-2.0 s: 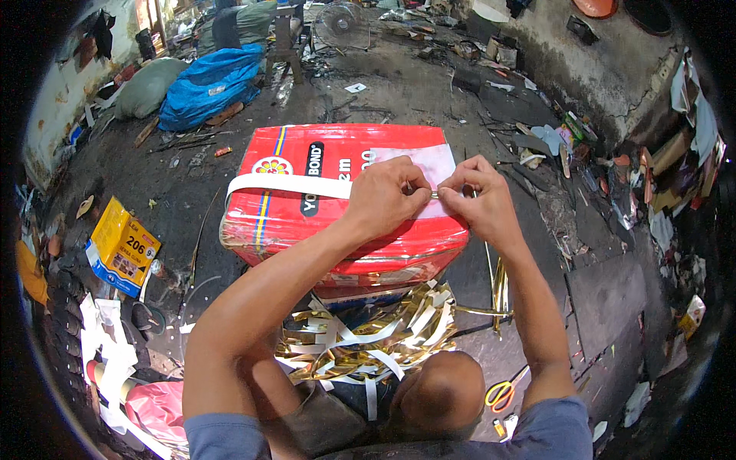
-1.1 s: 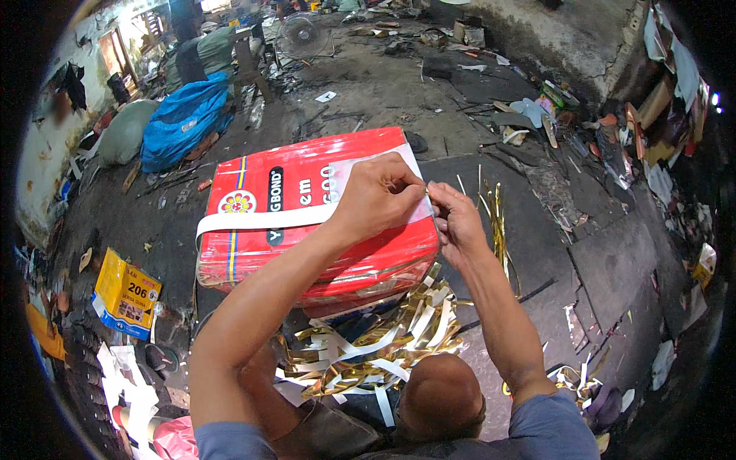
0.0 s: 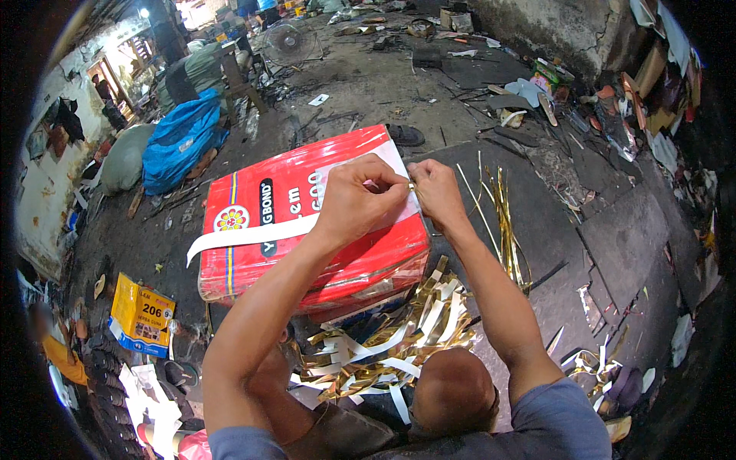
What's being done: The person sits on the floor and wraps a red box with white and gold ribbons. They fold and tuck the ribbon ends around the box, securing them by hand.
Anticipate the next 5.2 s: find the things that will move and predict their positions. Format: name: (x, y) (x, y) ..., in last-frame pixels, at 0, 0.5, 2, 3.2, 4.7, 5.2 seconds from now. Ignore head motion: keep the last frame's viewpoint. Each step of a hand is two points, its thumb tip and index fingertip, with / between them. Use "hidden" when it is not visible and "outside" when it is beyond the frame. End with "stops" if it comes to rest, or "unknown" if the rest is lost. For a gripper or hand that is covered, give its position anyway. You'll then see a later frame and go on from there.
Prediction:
white and gold ribbon strip: (306, 225) (412, 185) (420, 224) (471, 211) hidden hidden
white and gold ribbon strip: hidden hidden hidden hidden (359, 351) (311, 276)
left hand: (402, 187)/(399, 186) (392, 189)/(389, 192) (397, 185)/(396, 185) (396, 212)/(405, 173) (320, 330)/(299, 332) unknown
right hand: (409, 163)/(412, 175) (445, 232)/(439, 243) (416, 216)/(414, 228) (483, 197)/(480, 205) (383, 384)/(366, 351) (416, 340)/(408, 322)

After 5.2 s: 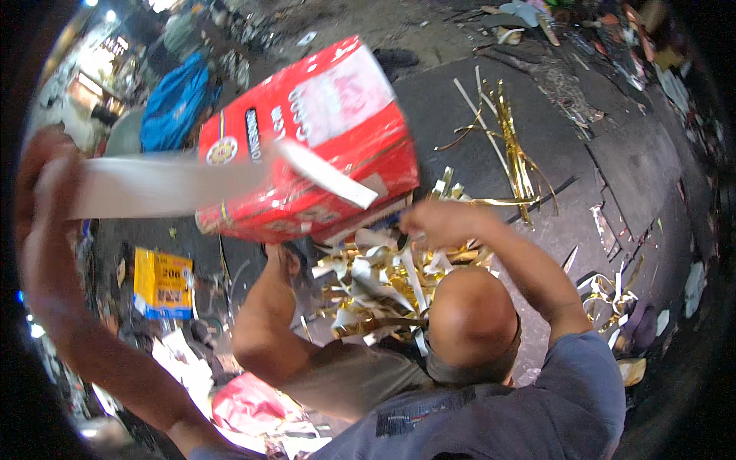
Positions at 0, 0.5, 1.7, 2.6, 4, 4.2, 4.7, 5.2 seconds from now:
white and gold ribbon strip: (312, 163) (284, 118) (283, 142) (282, 140) (303, 136) (308, 138) (417, 94) (437, 79)
right hand: (434, 251)/(427, 232) (388, 121)/(386, 135) (405, 95)/(403, 81) (405, 95)/(407, 86) (422, 40)/(426, 70) (405, 57)/(418, 69) (432, 135)/(435, 145) (514, 70)/(506, 76)

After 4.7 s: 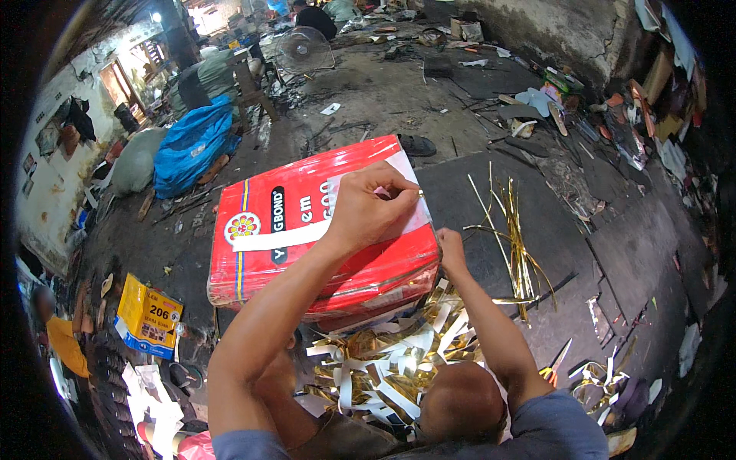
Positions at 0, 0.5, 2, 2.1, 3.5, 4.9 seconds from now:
white and gold ribbon strip: (419, 193) (444, 188) (431, 239) (431, 239) (516, 218) hidden
left hand: (409, 193)/(408, 191) (408, 190)/(407, 190) (408, 196)/(408, 196) (409, 195)/(409, 195) (420, 225)/(427, 183) (194, 243)/(192, 233)
right hand: (426, 230)/(429, 240) (513, 169)/(505, 174) (425, 231)/(425, 245) (426, 232)/(426, 246) (530, 203)/(537, 209) (417, 195)/(421, 197)

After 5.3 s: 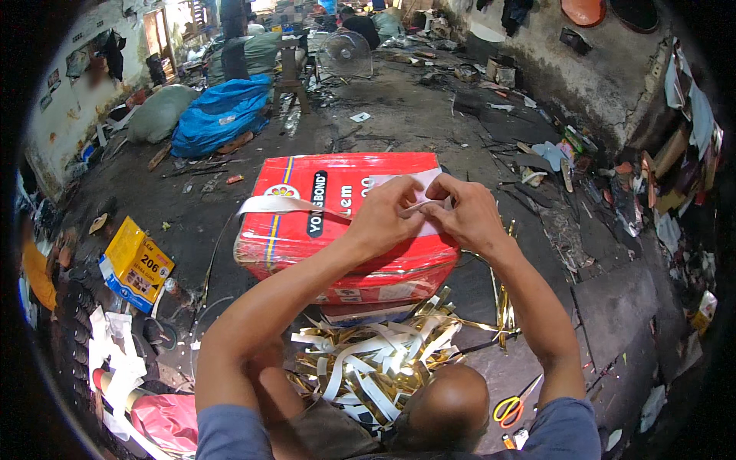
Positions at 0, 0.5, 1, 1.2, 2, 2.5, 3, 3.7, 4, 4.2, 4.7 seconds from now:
white and gold ribbon strip: (316, 209) (309, 189) (321, 205) (321, 206) (318, 203) (329, 210) (341, 211) (341, 220) (341, 222) (436, 211) (469, 214)
left hand: (425, 214)/(420, 193) (382, 209)/(374, 198) (426, 210)/(424, 204) (427, 214)/(425, 208) (428, 209)/(426, 207) (446, 206)/(441, 205) (450, 203)/(447, 205) (438, 206)/(437, 205) (438, 208)/(438, 207) (439, 208)/(438, 206) (427, 204)/(424, 205)
right hand: (426, 208)/(435, 193) (428, 212)/(436, 197) (437, 208)/(442, 201) (440, 213)/(445, 206) (444, 206)/(447, 195) (455, 196)/(460, 212) (455, 168)/(452, 198) (436, 205)/(430, 219) (434, 234)/(431, 242) (431, 244)/(428, 251) (503, 243)/(499, 244)

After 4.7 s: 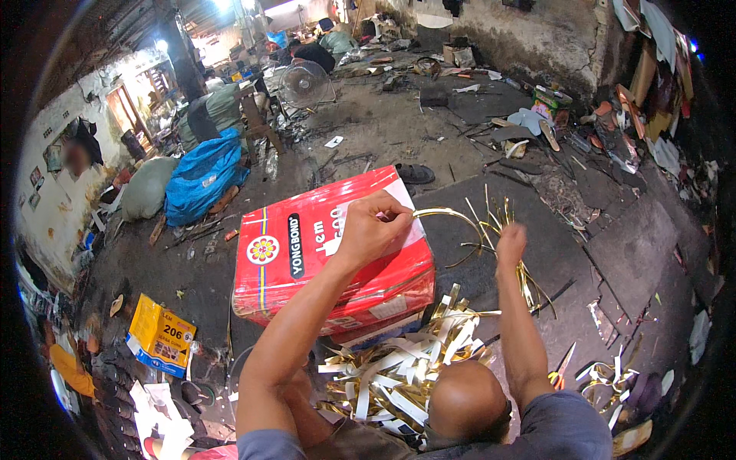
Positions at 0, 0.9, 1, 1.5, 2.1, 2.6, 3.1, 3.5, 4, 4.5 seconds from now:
white and gold ribbon strip: (452, 213) (438, 246) (438, 249) (439, 266) (513, 184) (491, 225) (468, 233) (454, 266) (508, 274) (477, 327)
left hand: (407, 215)/(404, 216) (418, 214)/(416, 214) (418, 215)/(418, 214) (402, 225)/(407, 219) (395, 149)/(395, 113) (392, 235)/(398, 228) (413, 233)/(419, 223) (408, 246)/(419, 223) (404, 216)/(408, 203) (472, 300)/(462, 311)
right hand: (508, 225)/(505, 227) (428, 215)/(426, 229) (429, 219)/(426, 232) (432, 238)/(430, 250) (517, 151)/(511, 173) (461, 177)/(467, 196) (424, 181)/(432, 203) (424, 202)/(428, 212) (499, 218)/(500, 228) (474, 293)/(477, 309)

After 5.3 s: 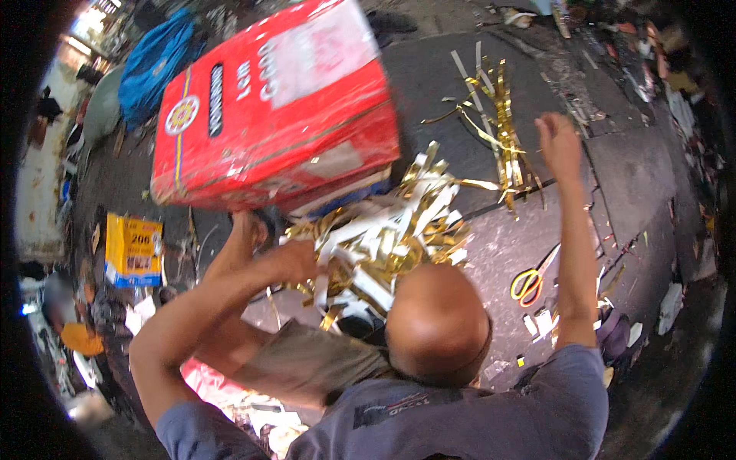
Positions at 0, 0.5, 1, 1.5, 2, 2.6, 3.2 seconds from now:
white and gold ribbon strip: hidden (375, 246) (239, 103) (221, 107) (231, 107) stops
left hand: (326, 275)/(307, 262) (353, 252)/(353, 245) (125, 152)/(124, 160) (338, 66)/(335, 32) (349, 69)/(347, 59) (344, 61)/(342, 60) (360, 55)/(360, 55)
right hand: (540, 115)/(548, 118) (376, 231)/(361, 198) (357, 78)/(370, 81) (340, 61)/(350, 31) (372, 58)/(369, 51) (372, 53)/(375, 44) (387, 23)/(390, 45)

